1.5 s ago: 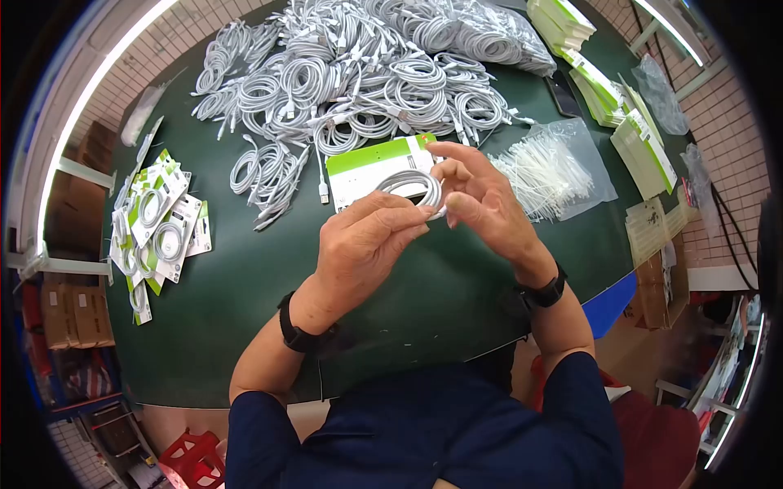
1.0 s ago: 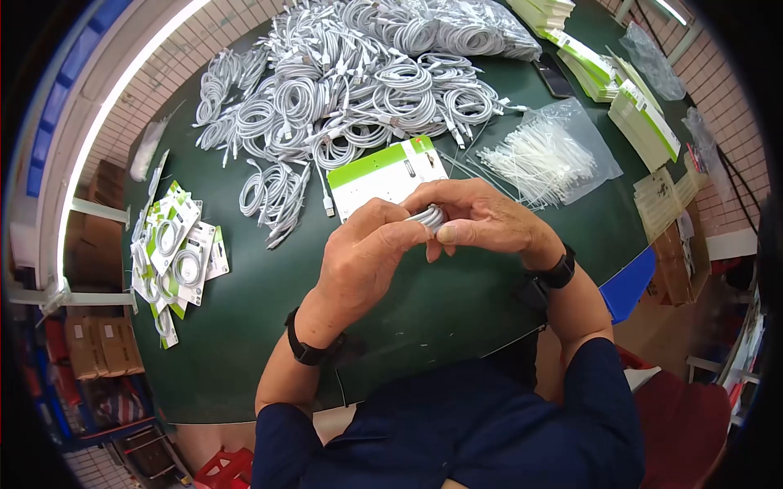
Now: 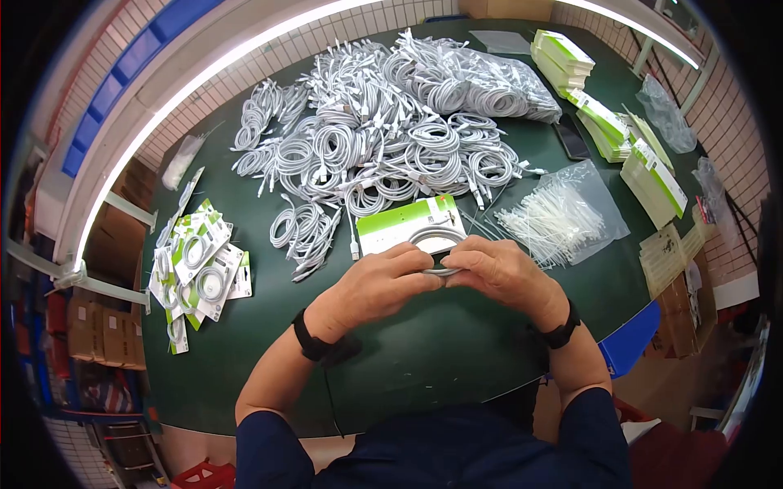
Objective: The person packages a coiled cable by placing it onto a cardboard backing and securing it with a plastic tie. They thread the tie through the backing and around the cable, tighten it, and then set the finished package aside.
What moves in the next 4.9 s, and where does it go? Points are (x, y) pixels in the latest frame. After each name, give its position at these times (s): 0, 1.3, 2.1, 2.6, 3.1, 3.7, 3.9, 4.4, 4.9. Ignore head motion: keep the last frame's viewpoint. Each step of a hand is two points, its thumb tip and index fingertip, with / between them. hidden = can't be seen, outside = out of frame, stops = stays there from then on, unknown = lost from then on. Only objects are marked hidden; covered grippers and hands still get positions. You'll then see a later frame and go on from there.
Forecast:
coiled white USB cable: (437, 251) (471, 208) (445, 230) (430, 240) (407, 287) (424, 260) (422, 263) (415, 269) (417, 276)
green and white backing card: (411, 229) (422, 228) (434, 292) (420, 283) (395, 313) (411, 273) (414, 272) (410, 279) (413, 284)
left hand: (416, 288)/(437, 282) (409, 259)/(407, 212) (403, 299)/(407, 290) (404, 289)/(408, 277) (387, 313)/(411, 310) (411, 294)/(422, 278) (413, 278)/(422, 267) (407, 271)/(411, 270) (411, 274)/(412, 273)
right hand: (452, 283)/(450, 264) (472, 239)/(475, 224) (448, 266)/(452, 250) (438, 267)/(438, 255) (431, 313)/(422, 310) (435, 294)/(435, 285) (432, 294)/(433, 284) (428, 301)/(425, 290) (431, 306)/(430, 297)

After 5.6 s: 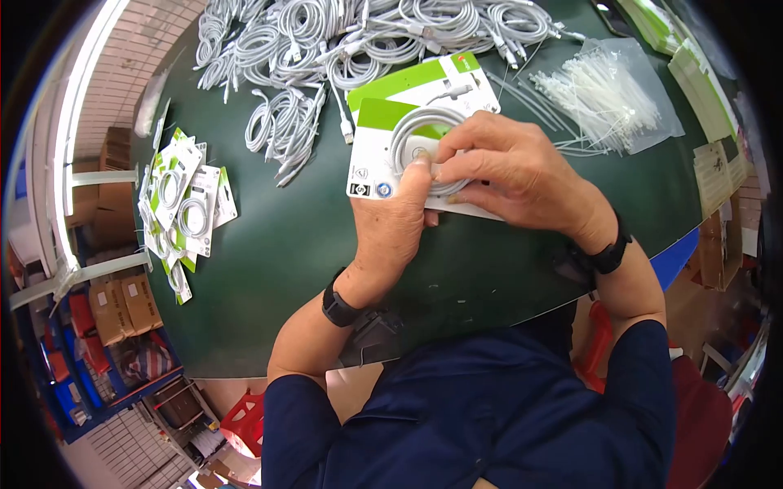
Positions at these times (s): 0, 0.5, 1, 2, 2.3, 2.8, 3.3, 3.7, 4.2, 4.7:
coiled white USB cable: (434, 150) (385, 118) (375, 116) (408, 146) (451, 196) hidden hidden hidden hidden hidden
green and white backing card: (428, 156) (391, 124) (385, 123) (411, 138) (439, 177) (500, 276) (502, 288) (499, 287) (499, 289) (500, 280)
white plastic zip tie: hidden hidden (531, 96) (544, 58) (533, 60) (529, 153) (513, 196) (510, 204) (488, 236) (486, 222)
left hand: (423, 158)/(417, 139) (372, 125)/(364, 113) (364, 123)/(357, 112) (395, 150)/(387, 131) (428, 202)/(414, 170) (465, 287)/(492, 263) (472, 298)/(504, 277) (473, 290)/(503, 270) (475, 297)/(508, 276) (478, 284)/(502, 261)
right hand: (458, 191)/(450, 176) (524, 93)/(528, 75) (541, 94)/(538, 86) (554, 52)/(558, 57) (543, 61)/(548, 57) (533, 147)/(534, 130) (526, 210)/(528, 185) (519, 214)/(522, 193) (498, 234)/(495, 225) (497, 209)/(492, 199)

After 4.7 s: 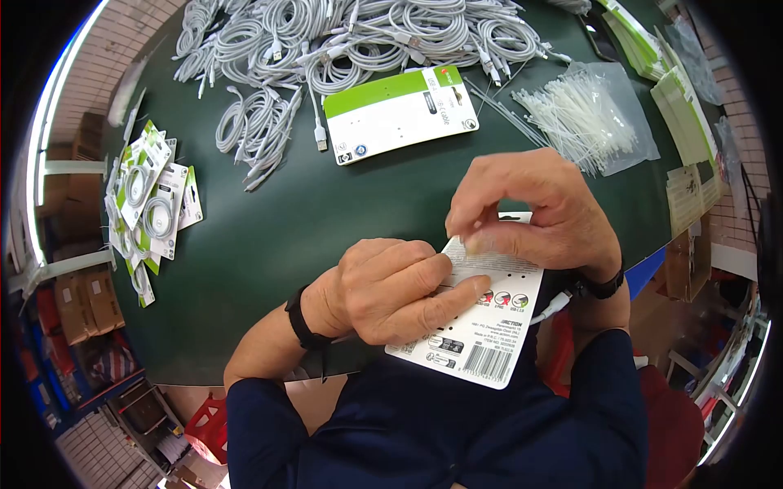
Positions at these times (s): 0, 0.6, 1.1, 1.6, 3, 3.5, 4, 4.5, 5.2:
coiled white USB cable: hidden (414, 82) (437, 98) (423, 100) (435, 106) (448, 114) stops
green and white backing card: (471, 300) (419, 82) (432, 90) (422, 91) (430, 97) (439, 104) (437, 103) stops
white plastic zip tie: (462, 244) (426, 164) (443, 161) (431, 192) (472, 190) (475, 127) (446, 160) (454, 170) (452, 169)
left hand: (448, 302)/(475, 281) (398, 86)/(394, 81) (418, 100)/(406, 87) (402, 100)/(383, 81) (419, 107)/(409, 97) (434, 118)/(431, 114) stops
right hand: (473, 231)/(470, 222) (465, 176)/(446, 164) (456, 176)/(450, 163) (448, 235)/(434, 221) (443, 187)/(466, 173) (466, 144)/(464, 126) (465, 177)/(438, 161) (466, 170)/(460, 161) (465, 160)/(456, 151)

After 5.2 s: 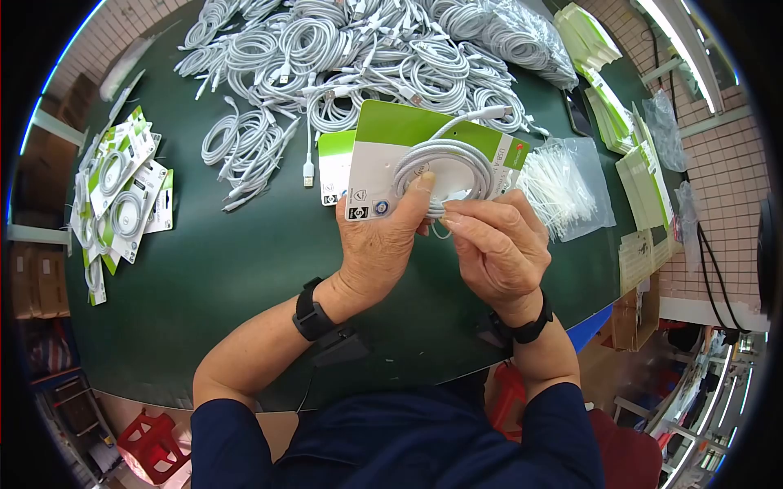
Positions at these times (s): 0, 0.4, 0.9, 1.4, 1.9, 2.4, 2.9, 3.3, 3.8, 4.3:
coiled white USB cable: (443, 177) (447, 183) (450, 185) (440, 172) (476, 226) (477, 233) (475, 233) (478, 228) (476, 222) (454, 279)
green and white backing card: (434, 164) (436, 172) (441, 177) (435, 156) (479, 205) (479, 212) (481, 212) (478, 210) (478, 208) (457, 248)
white plastic zip tie: (442, 229) (437, 229) (437, 229) (431, 215) (461, 261) (448, 267) (451, 264) (460, 258) hidden hidden
left hand: (431, 181)/(427, 175) (428, 206)/(441, 185) (432, 210)/(448, 193) (427, 170)/(427, 158) (468, 213)/(459, 189) (470, 221)/(462, 195) (469, 223)/(461, 200) (472, 222)/(463, 208) (470, 228)/(461, 213) (447, 277)/(456, 255)
right hand: (452, 221)/(452, 214) (448, 221)/(444, 209) (448, 225)/(446, 212) (536, 187)/(544, 188) (495, 243)/(480, 219) (502, 242)/(477, 234) (495, 242)/(480, 228) (479, 236)/(467, 217) (451, 221)/(444, 199) (445, 192)/(447, 199)

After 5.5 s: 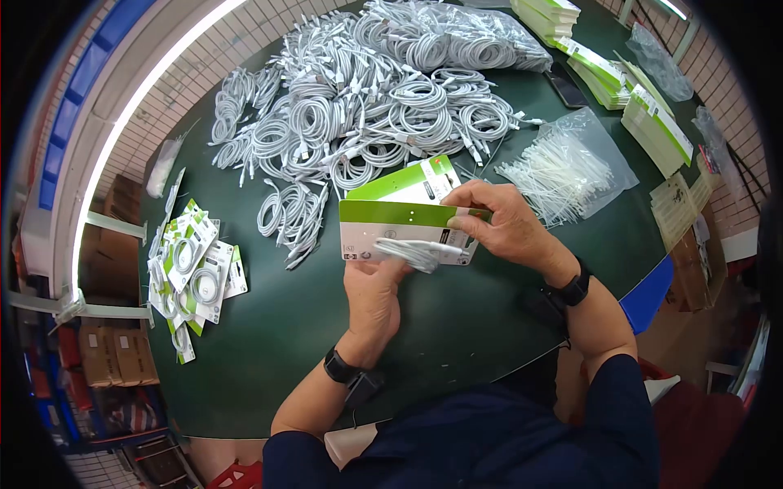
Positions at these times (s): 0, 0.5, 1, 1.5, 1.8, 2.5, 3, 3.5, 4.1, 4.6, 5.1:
coiled white USB cable: (407, 253) (418, 275) (420, 266) (426, 253) (430, 250) (428, 252) (425, 255) (424, 256) (439, 265) (451, 278) (455, 279)
green and white backing card: (412, 232) (425, 258) (423, 263) (427, 247) (431, 243) (429, 245) (432, 247) (430, 247) (448, 257) (457, 272) (462, 273)
white plastic zip tie: hidden hidden hidden hidden hidden hidden (428, 231) (425, 229) (440, 240) (451, 250) (455, 253)
white plastic zip tie: hidden hidden hidden hidden hidden hidden hidden hidden (496, 179) (483, 193) (467, 207)
left hand: (401, 252)/(379, 227) (415, 279)/(404, 228) (406, 262)/(410, 242) (409, 251)/(417, 237) (409, 248)/(415, 235) (408, 253)/(411, 242) (410, 259)/(413, 249) (406, 258)/(410, 247) (422, 270)/(424, 261) (433, 283)/(436, 272) (437, 283)/(440, 274)
right hand: (452, 221)/(446, 206) (450, 233)/(445, 224) (442, 244)/(438, 231) (446, 239)/(445, 226) (450, 234)/(452, 222) (445, 239)/(453, 229) (472, 185)/(477, 180) (496, 188)/(498, 178) (498, 174)/(499, 172) (477, 174)/(473, 180) (460, 201)/(460, 208)

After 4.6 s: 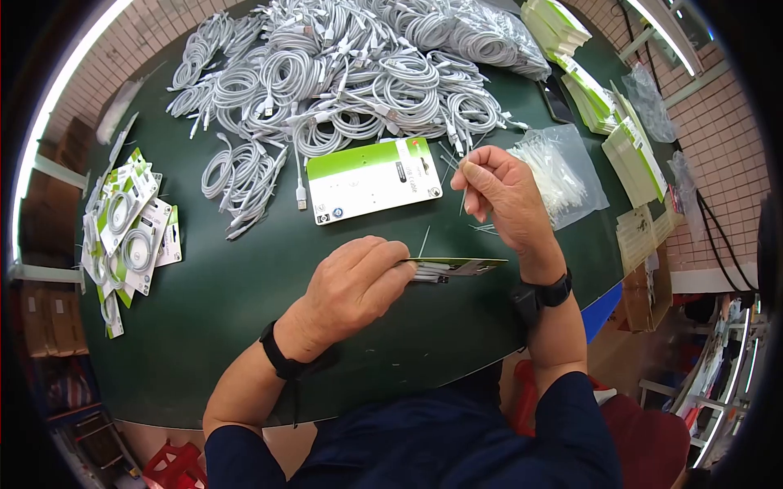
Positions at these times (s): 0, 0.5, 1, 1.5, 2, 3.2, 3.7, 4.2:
coiled white USB cable: (421, 273) (425, 274) (428, 274) (427, 274) (428, 273) (432, 274) (405, 268) (409, 272)
green and white backing card: (428, 267) (433, 269) (437, 268) (437, 269) (437, 269) (437, 266) (410, 269) (411, 275)
white plastic zip tie: (466, 186) (446, 197) (430, 202) (423, 217) (426, 244) (434, 275) (407, 226) (400, 230)
left hand: (398, 276)/(407, 265) (401, 276)/(411, 267) (403, 276)/(417, 268) (403, 277)/(417, 269) (404, 278)/(415, 270) (403, 266)/(414, 265) (390, 254)/(395, 237) (393, 256)/(398, 242)
right hand: (464, 164)/(457, 170) (439, 189)/(437, 197) (428, 200)/(424, 202) (419, 217)/(422, 218) (422, 221)/(413, 225) (437, 197)/(425, 189) (419, 239)/(415, 221) (402, 230)/(410, 227)

